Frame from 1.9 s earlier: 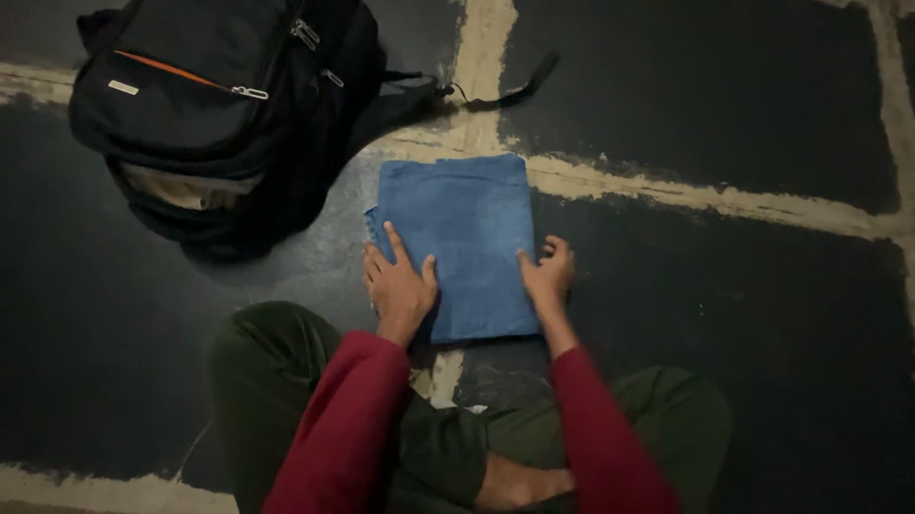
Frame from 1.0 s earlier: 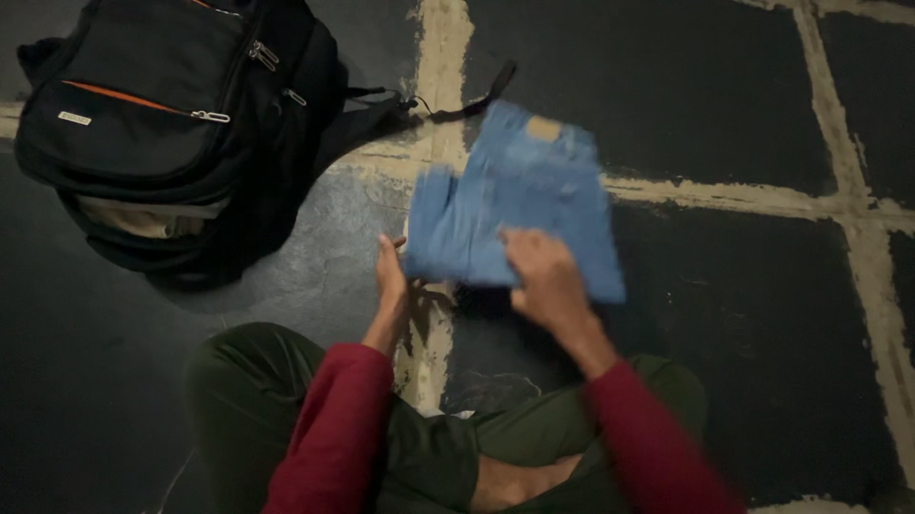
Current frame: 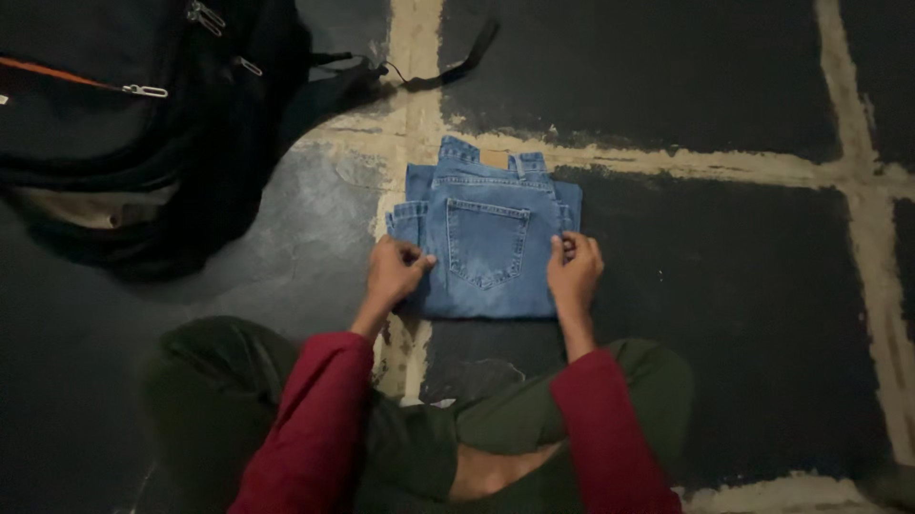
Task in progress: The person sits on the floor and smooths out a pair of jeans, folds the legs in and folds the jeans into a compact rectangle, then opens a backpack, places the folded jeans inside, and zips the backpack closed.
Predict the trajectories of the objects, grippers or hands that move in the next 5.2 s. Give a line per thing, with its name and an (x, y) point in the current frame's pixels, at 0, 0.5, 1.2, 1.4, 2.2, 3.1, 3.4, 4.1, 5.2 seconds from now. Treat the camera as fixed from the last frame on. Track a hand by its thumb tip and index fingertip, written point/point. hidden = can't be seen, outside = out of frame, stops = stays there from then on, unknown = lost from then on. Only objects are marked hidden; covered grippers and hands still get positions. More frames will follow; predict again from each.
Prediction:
folded blue jeans: (489, 237) (493, 242) (495, 243) (496, 240) (496, 231) (488, 223) (486, 227) (464, 234) (464, 234)
black backpack with orange trim: (136, 111) (136, 111) (136, 111) (136, 111) (136, 111) (136, 111) (136, 111) (131, 90) (318, 148)
left hand: (431, 258)/(414, 256) (435, 247)/(421, 247) (412, 303)/(397, 286) (406, 290)/(392, 283) (422, 299)/(420, 257) (441, 253)/(411, 208) (429, 263)/(418, 227) (204, 238)/(158, 214) (456, 301)/(440, 269)
right hand: (556, 242)/(567, 234) (562, 234)/(568, 242) (562, 304)/(579, 285) (570, 294)/(588, 284) (583, 279)/(584, 264) (504, 255)/(532, 212) (510, 255)/(534, 212) (265, 266)/(237, 225) (488, 205)/(474, 174)

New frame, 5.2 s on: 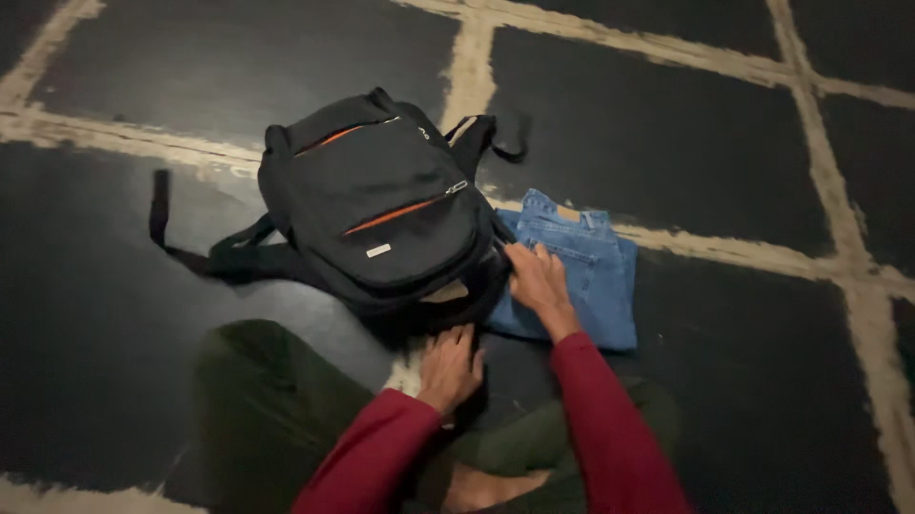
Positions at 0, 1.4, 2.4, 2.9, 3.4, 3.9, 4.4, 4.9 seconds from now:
folded blue jeans: (575, 274) (674, 288) (691, 274) (601, 267) (590, 271) (594, 271) (654, 270) (659, 249)
black backpack with orange trim: (383, 211) (472, 201) (472, 207) (453, 197) (451, 202) (451, 198) (481, 209) (474, 208)
left hand: (480, 354)/(468, 324) (636, 313)/(623, 305) (538, 306)/(548, 253) (490, 325)/(514, 256) (501, 319)/(505, 258) (500, 287)/(505, 255) (466, 116)/(453, 101) (470, 103)/(449, 95)
right hand: (515, 273)/(506, 246) (677, 348)/(662, 328) (676, 284)/(692, 261) (544, 305)/(562, 250) (539, 304)/(554, 256) (543, 302)/(557, 257) (658, 272)/(655, 264) (633, 253)/(641, 239)

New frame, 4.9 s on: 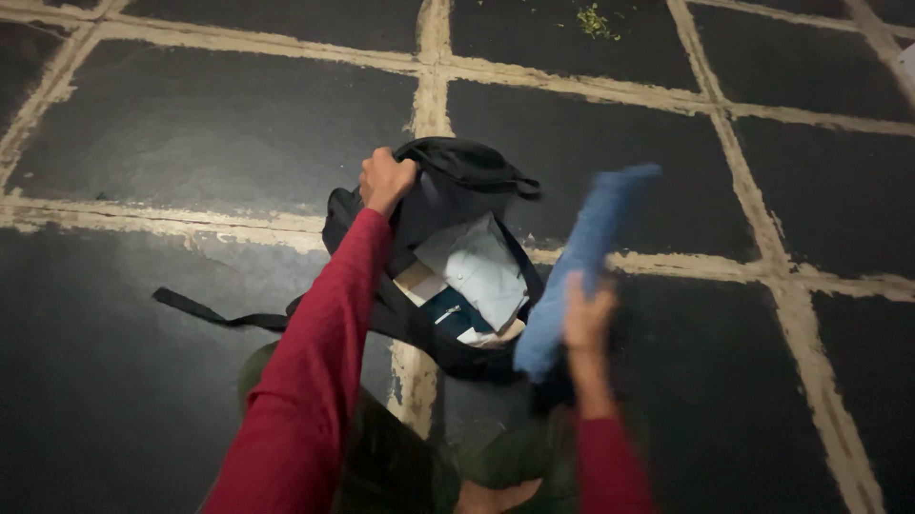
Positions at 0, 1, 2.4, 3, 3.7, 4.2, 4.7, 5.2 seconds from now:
folded blue jeans: (579, 268) (483, 258) (479, 330) (479, 330) (479, 330) (476, 360) (470, 394) (474, 388)
black backpack with orange trim: (436, 257) (423, 241) (451, 261) (466, 287) (474, 301) (470, 305) (467, 318) (470, 323)
left hand: (410, 163)/(393, 158) (407, 171)/(399, 146) (408, 173)/(376, 156) (438, 192)/(407, 175) (470, 209)/(475, 192) (478, 264)/(486, 200) (463, 253)/(477, 192) (479, 244)/(500, 182)
right hand: (571, 278)/(579, 266) (401, 277)/(404, 241) (503, 358)/(506, 362) (498, 402)/(490, 403) (506, 369)/(523, 364) (446, 301)/(455, 273) (445, 344)/(444, 314) (449, 328)/(447, 304)

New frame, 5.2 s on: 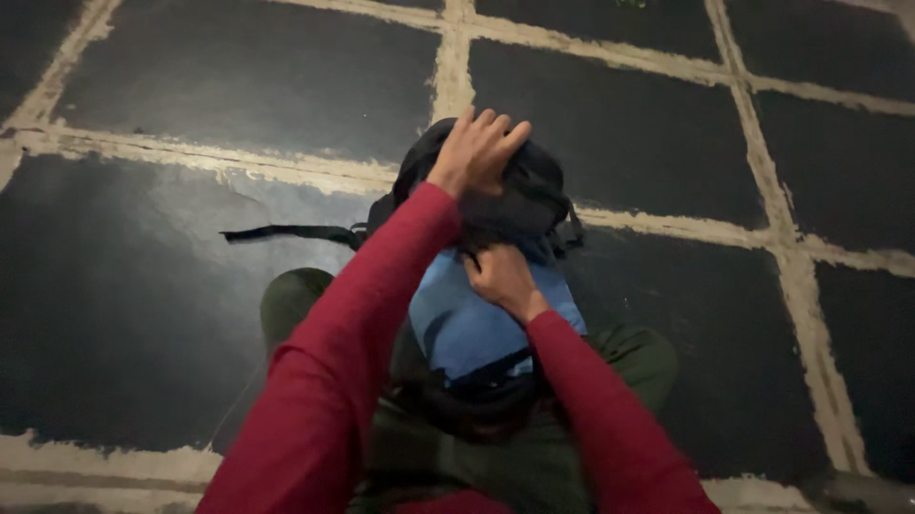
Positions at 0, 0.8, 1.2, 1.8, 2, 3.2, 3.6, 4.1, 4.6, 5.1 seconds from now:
folded blue jeans: (482, 317) (486, 317) (489, 313) (476, 301) (475, 302) (475, 311) (475, 306) (477, 305) (467, 298) (475, 292)
black backpack with orange trim: (480, 271) (480, 264) (481, 263) (475, 270) (474, 270) (465, 266) (467, 259) stops
left hand: (498, 186)/(525, 125) (498, 161)/(499, 147) (503, 161)/(506, 136) (497, 388)/(499, 304) (460, 380)/(492, 315) (457, 297)/(427, 250) (443, 248)/(415, 241) (408, 252)/(398, 243) (433, 279)/(418, 254) (435, 290)/(411, 246)
right hand: (462, 263)/(462, 243) (482, 264)/(504, 245) (473, 235)/(488, 208) (489, 186)/(499, 121) (487, 188)/(499, 121) (484, 186)/(498, 120) (486, 184)/(501, 119) (485, 180)/(501, 115) (487, 184)/(500, 118) (494, 182)/(499, 111)

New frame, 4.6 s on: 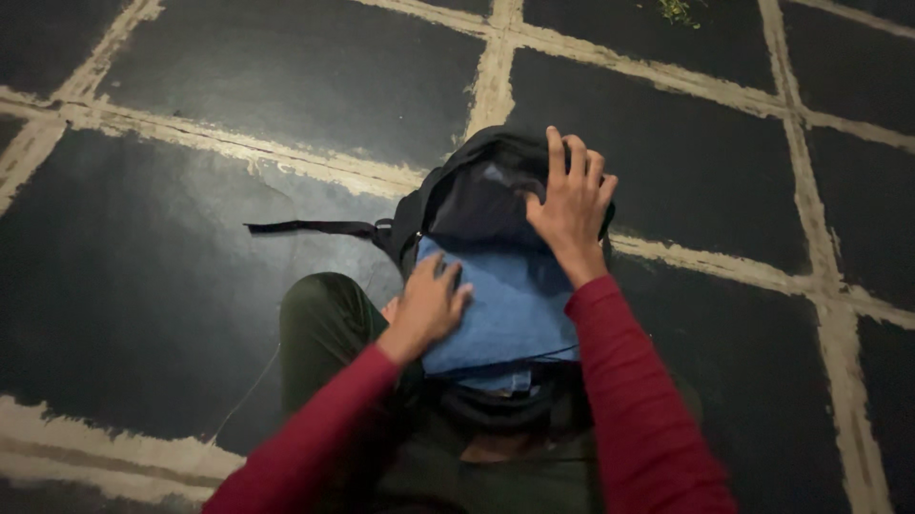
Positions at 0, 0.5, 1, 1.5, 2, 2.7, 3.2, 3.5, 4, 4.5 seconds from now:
folded blue jeans: (497, 311) (509, 308) (521, 316) (492, 313) (491, 294) (479, 305) (520, 305) (505, 294) (495, 292) (509, 295)
left hand: (464, 288)/(451, 261) (467, 302)/(448, 255) (564, 241)/(557, 197) (566, 336)/(580, 267) (575, 362)/(578, 292) (539, 337)/(562, 285) (580, 267)/(575, 236) (559, 166)/(528, 211) (564, 173)/(549, 202) (520, 249)/(519, 224)
right hand: (530, 197)/(552, 133) (539, 197)/(554, 127) (582, 286)/(587, 288) (568, 279)/(554, 281) (567, 293)/(578, 293) (578, 303)/(579, 297) (588, 291)/(594, 278) (522, 273)/(543, 231) (513, 258)/(543, 239) (545, 203)/(585, 171)

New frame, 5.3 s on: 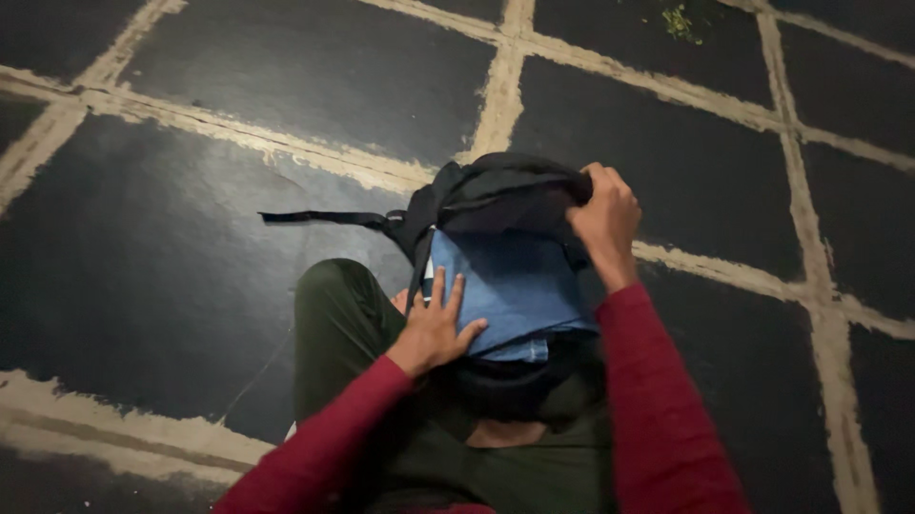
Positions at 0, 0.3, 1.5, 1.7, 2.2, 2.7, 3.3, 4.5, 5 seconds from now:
folded blue jeans: (508, 293) (494, 297) (517, 301) (497, 301) (483, 296) (506, 311) (525, 320) (525, 320) hidden
black backpack with orange trim: (500, 264) (496, 268) (516, 269) (517, 269) (519, 272) (512, 278) (526, 273) (507, 199) (495, 215)
left hand: (482, 324)/(458, 276) (473, 324)/(449, 277) (514, 355)/(516, 341) (571, 334)/(589, 309) (566, 338)/(574, 330) (526, 387)/(536, 351) (494, 331)/(495, 298) (545, 253)/(535, 253) (550, 315)/(551, 305)
right hand: (572, 206)/(585, 174) (541, 256)/(561, 222) (525, 365)/(525, 347) (540, 384)/(545, 352) (570, 373)/(580, 349) (558, 384)/(565, 357) (563, 369)/(604, 353) (522, 283)/(558, 253) (521, 293)/(525, 287)

